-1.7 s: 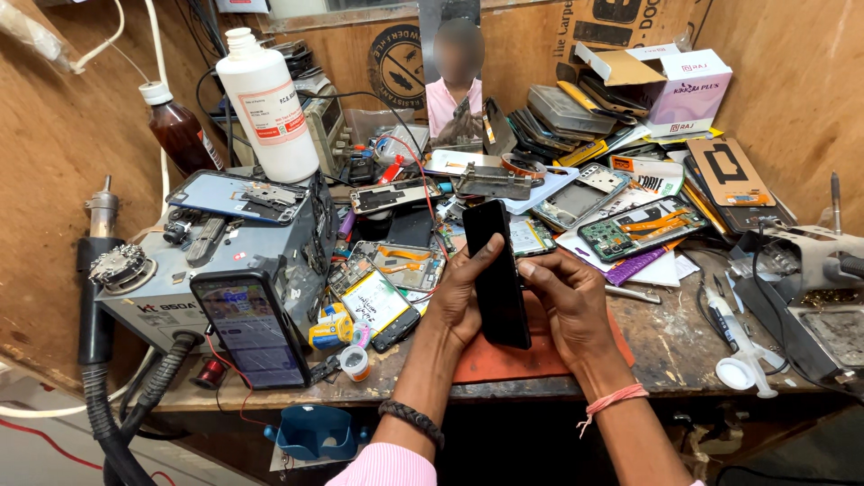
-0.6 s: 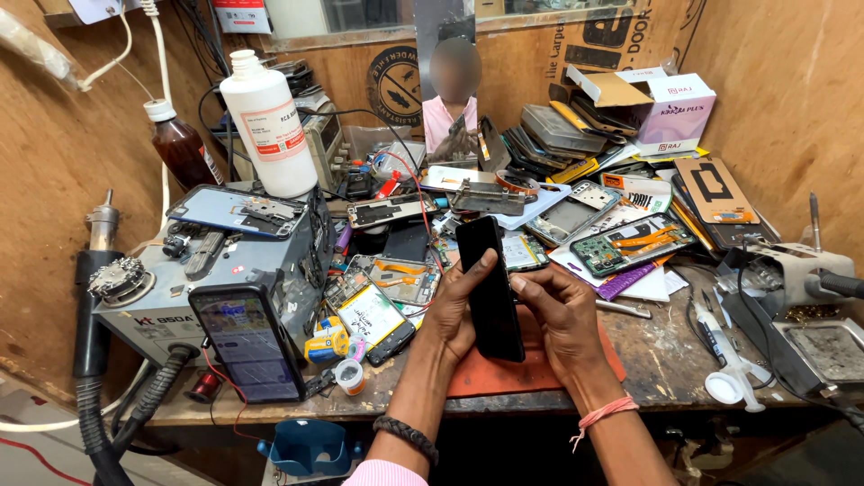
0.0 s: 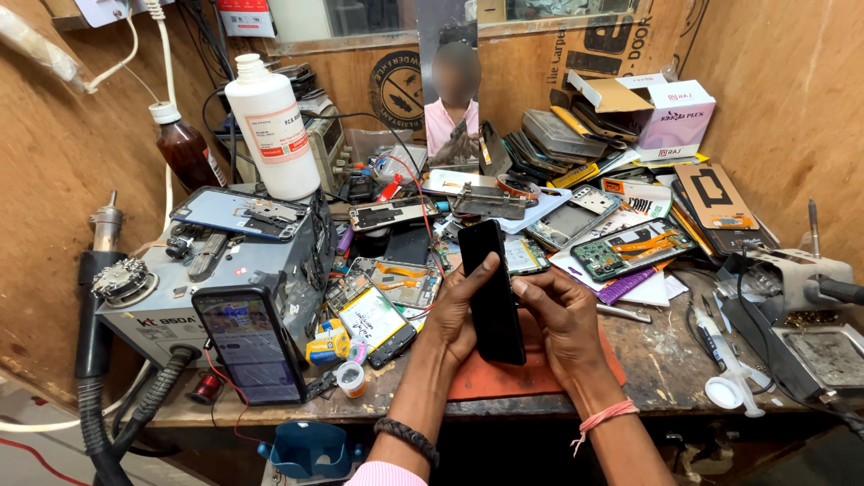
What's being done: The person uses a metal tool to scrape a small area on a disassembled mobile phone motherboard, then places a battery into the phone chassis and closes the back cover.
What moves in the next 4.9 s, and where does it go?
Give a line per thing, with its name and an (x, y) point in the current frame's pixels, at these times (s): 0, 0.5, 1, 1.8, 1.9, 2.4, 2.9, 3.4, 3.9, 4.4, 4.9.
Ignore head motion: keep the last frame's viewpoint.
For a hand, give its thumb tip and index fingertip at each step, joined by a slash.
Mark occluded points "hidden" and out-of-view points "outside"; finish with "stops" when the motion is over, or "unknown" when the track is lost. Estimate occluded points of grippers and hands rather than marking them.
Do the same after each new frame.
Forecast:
black smartphone with exposed back: (491, 293) (492, 292) (492, 292) (491, 292) (491, 292) (491, 292) (490, 292) (486, 283) (488, 271) (506, 267) (502, 271)
left hand: (493, 258)/(498, 262) (493, 259)/(502, 262) (493, 258)/(498, 260) (493, 259)/(498, 260) (493, 259)/(498, 260) (492, 259)/(498, 259) (492, 259)/(499, 262) (480, 257)/(485, 251) (465, 260)/(477, 246) (489, 266)/(499, 252) (498, 269)/(499, 257)
right hand: (520, 286)/(515, 284) (521, 285)/(516, 284) (522, 286)/(520, 290) (522, 286)/(517, 287) (522, 286)/(517, 286) (523, 286)/(518, 288) (522, 284)/(518, 286) (539, 303)/(525, 285) (517, 300)/(510, 292) (535, 294)/(526, 283) (527, 307)/(521, 307)

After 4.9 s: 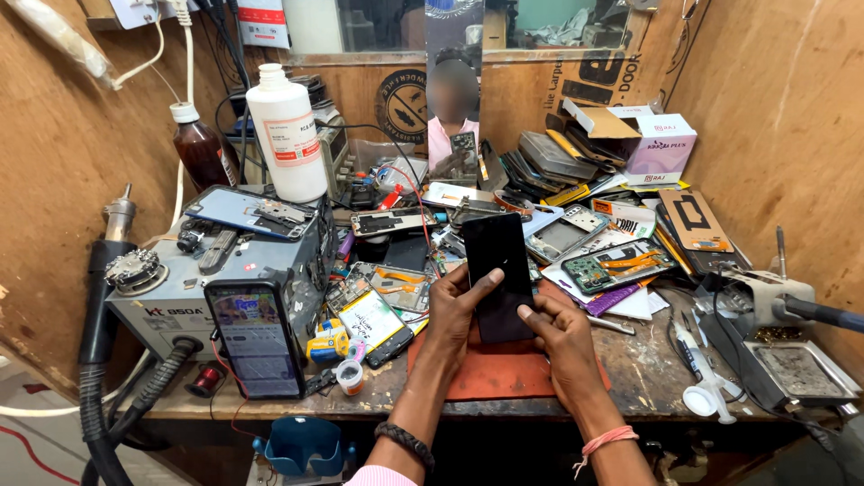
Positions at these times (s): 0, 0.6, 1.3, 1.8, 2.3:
black smartphone with exposed back: (501, 277) (488, 283) (494, 280) (490, 270) (462, 277)
left hand: (498, 274)/(499, 264) (490, 265)/(493, 265) (503, 276)/(500, 272) (489, 266)/(503, 256) (412, 248)/(501, 244)
right hand: (522, 311)/(516, 312) (507, 318)/(502, 311) (515, 317)/(510, 311) (497, 319)/(509, 292) (465, 352)/(465, 303)

